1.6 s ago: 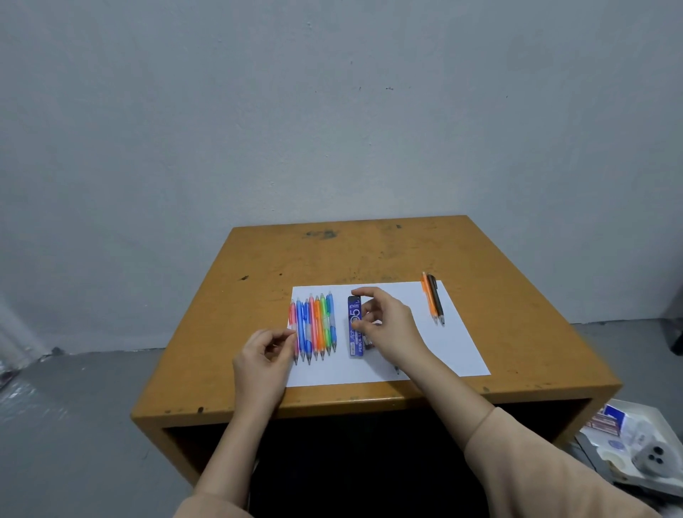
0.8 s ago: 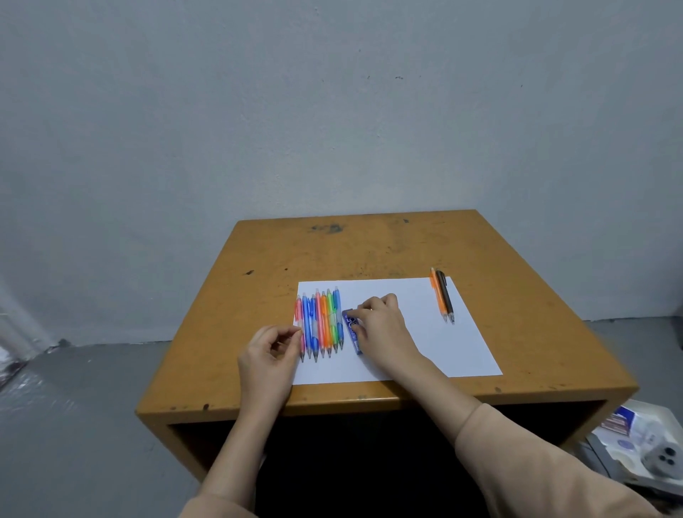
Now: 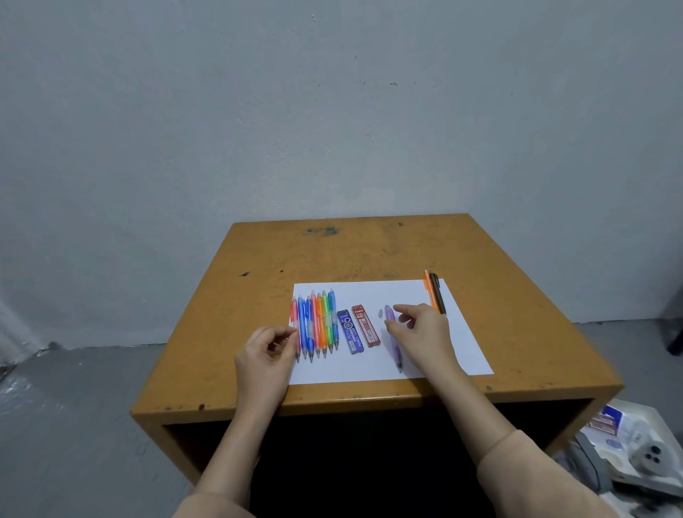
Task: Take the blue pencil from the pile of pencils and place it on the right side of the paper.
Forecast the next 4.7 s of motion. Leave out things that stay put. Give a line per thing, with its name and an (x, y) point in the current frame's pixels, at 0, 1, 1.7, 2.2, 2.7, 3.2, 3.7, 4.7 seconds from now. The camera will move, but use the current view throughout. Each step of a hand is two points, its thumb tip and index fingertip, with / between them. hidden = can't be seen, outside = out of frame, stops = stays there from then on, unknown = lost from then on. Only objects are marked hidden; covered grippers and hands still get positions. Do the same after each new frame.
purple mechanical pencil: (394, 337) (390, 311) (381, 319) stops
right hand: (386, 312)/(396, 298) (389, 308)/(388, 295) (371, 320)/(361, 303) (371, 321)/(361, 306) (368, 324)/(359, 307) (370, 324)/(360, 307) (369, 325)/(359, 308) (367, 327)/(355, 311)

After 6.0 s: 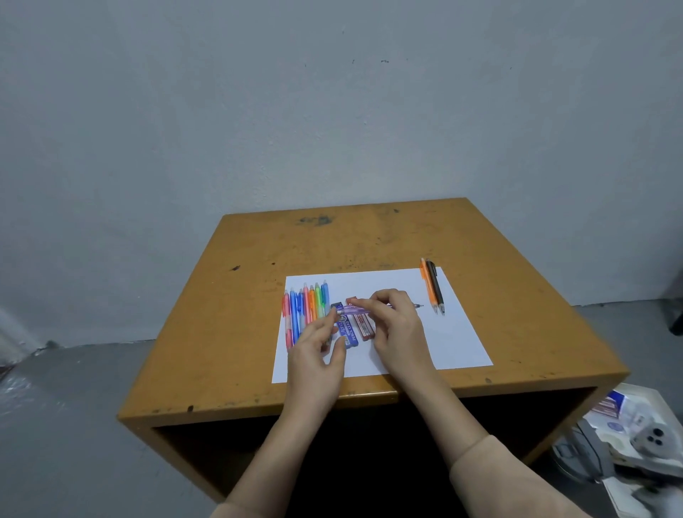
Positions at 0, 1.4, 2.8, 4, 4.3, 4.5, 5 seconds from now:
purple mechanical pencil: (374, 309) (317, 303) (321, 318) (322, 319) (327, 318) (331, 318) (373, 303)
small purple pencil cap: hidden hidden (371, 300) (356, 291) (360, 286) (363, 283) (408, 274)
left hand: (342, 334)/(332, 303) (313, 330)/(304, 314) (315, 338)/(308, 320) (314, 341)/(308, 321) (317, 343)/(310, 323) (321, 343)/(313, 324) (343, 325)/(347, 325)
right hand: (367, 317)/(357, 298) (316, 300)/(322, 272) (374, 293)/(369, 287) (359, 290)/(352, 280) (347, 298)/(344, 286) (352, 292)/(339, 290) (409, 265)/(398, 287)

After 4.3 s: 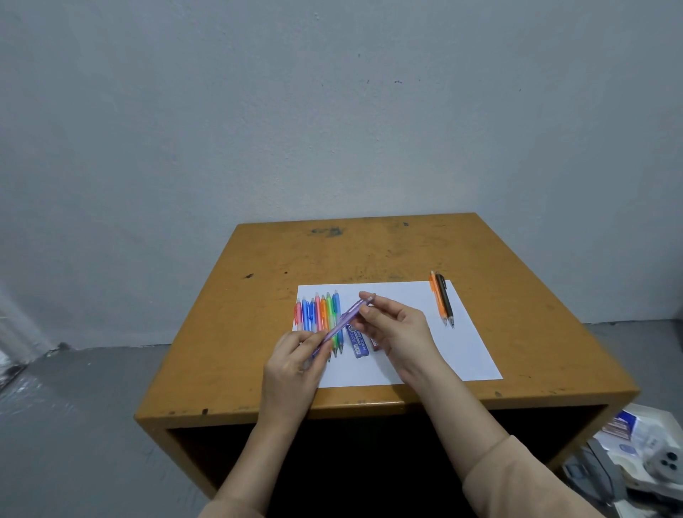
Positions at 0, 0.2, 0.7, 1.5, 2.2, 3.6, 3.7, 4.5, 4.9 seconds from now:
purple mechanical pencil: (339, 327) (343, 328) (385, 314) (401, 316) (399, 319) (390, 295) (390, 295) (410, 278) (432, 291)
small purple pencil cap: (372, 297) (375, 294) (419, 286) (436, 294) (435, 301) (411, 258) (412, 256) (415, 244) (429, 264)
left hand: (329, 351)/(323, 332) (333, 351)/(326, 333) (356, 334)/(358, 335) (327, 329)/(363, 341) (329, 330)/(361, 342) (372, 331)/(363, 320) (374, 332)/(365, 322) (309, 318)/(303, 308) (293, 324)/(279, 308)
right hand: (360, 308)/(356, 297) (365, 302)/(351, 300) (421, 277)/(410, 299) (434, 284)/(427, 304) (433, 294)/(428, 309) (400, 280)/(417, 250) (398, 279)/(422, 249) (415, 263)/(414, 239) (431, 270)/(426, 258)

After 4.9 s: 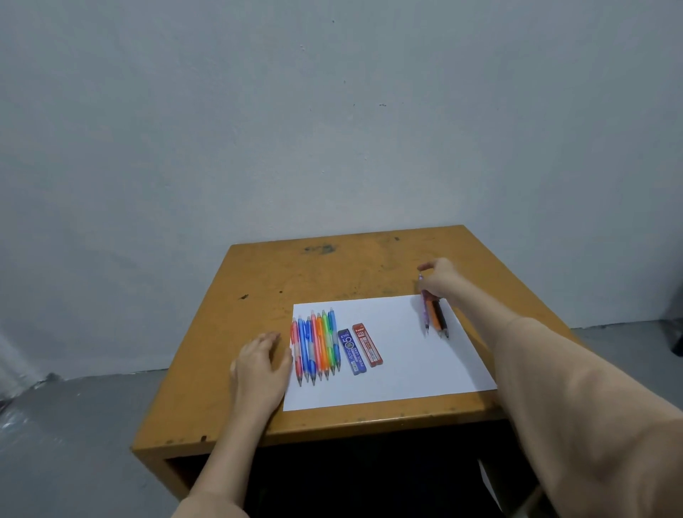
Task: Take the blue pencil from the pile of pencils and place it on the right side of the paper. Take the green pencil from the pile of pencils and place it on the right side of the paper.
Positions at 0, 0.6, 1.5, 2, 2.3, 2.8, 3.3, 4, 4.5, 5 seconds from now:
light blue mechanical pencil: (335, 340) (335, 340) (335, 340) (330, 335) (328, 331) (334, 312) (339, 347) (344, 349) (336, 340) (333, 335)
small clear pencil cap: hidden hidden hidden hidden (326, 298) (351, 272) (377, 314) (384, 325) (388, 314) (372, 332)
left hand: (289, 344)/(275, 328) (292, 344)/(271, 327) (291, 344)/(272, 328) (290, 342)/(272, 325) (290, 342)/(271, 326) (301, 343)/(289, 328) (322, 362)/(312, 351) (318, 363)/(309, 349) (312, 358)/(304, 346) (311, 357)/(303, 346)
right hand: (423, 283)/(418, 272) (422, 287)/(420, 278) (326, 325)/(329, 303) (325, 328)/(332, 307) (323, 311)/(325, 297) (343, 286)/(348, 269) (366, 316)/(377, 307) (387, 316)/(383, 316) (391, 310)/(388, 307) (374, 328)/(371, 324)

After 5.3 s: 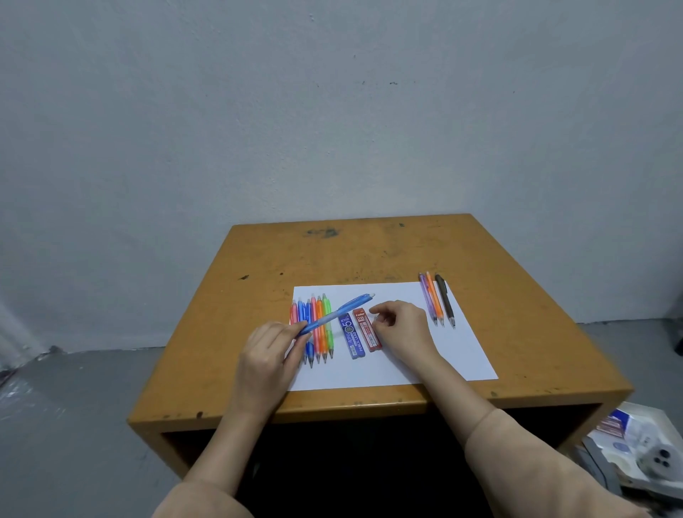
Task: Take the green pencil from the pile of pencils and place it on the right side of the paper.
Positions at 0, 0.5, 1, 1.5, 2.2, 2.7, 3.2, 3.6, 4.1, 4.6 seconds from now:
light blue mechanical pencil: (332, 315) (331, 317) (333, 320) (326, 317) (323, 317) (325, 315) (343, 299) (391, 307) (393, 324) (393, 324)
small white pencil eraser: (374, 295) (374, 298) (378, 302) (381, 318) (379, 324) stops
left hand: (310, 339)/(302, 328) (311, 337)/(303, 327) (309, 338)/(303, 327) (306, 339)/(300, 327) (306, 338)/(300, 326) (306, 338)/(299, 327) (309, 327)/(299, 318) (282, 322)/(262, 308) (288, 326)/(265, 309) (288, 326)/(267, 311)
right hand: (377, 315)/(372, 307) (379, 299)/(376, 291) (381, 293)/(378, 294) (385, 309)/(382, 311) (382, 312)/(380, 310) (355, 301)/(370, 277) (367, 276)/(376, 265) (392, 279)/(389, 271) (389, 294)/(388, 291) (390, 297)/(386, 294)

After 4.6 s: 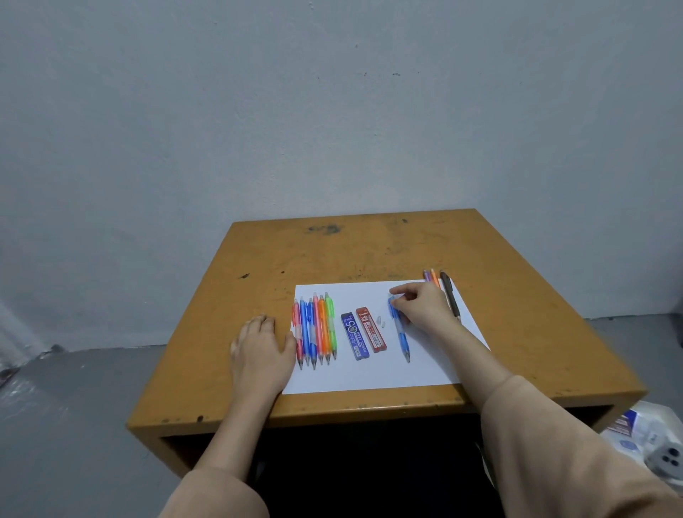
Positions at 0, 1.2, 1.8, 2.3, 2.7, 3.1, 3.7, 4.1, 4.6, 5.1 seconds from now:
light blue mechanical pencil: (400, 328) (408, 341) stops
red pencil lead case: (370, 329) (370, 328) (364, 327) (369, 311) (373, 325) (371, 335) (368, 338) (367, 337) (371, 331) (400, 314)
left hand: (290, 326)/(269, 311) (285, 325)/(276, 316) (286, 325)/(276, 316) (298, 332)/(294, 322) (380, 340)/(364, 318) (364, 347)/(357, 323) (359, 350)/(355, 327) (357, 351)/(353, 328) (366, 352)/(359, 326) (349, 325)/(365, 327)
right hand: (394, 296)/(390, 292) (371, 346)/(352, 298) (357, 325)/(345, 304) (368, 296)/(361, 281) (380, 311)/(381, 295) (387, 331)/(390, 308) (397, 327)/(384, 313) (402, 318)/(386, 314) (375, 334)/(374, 315) (393, 317)/(376, 286)

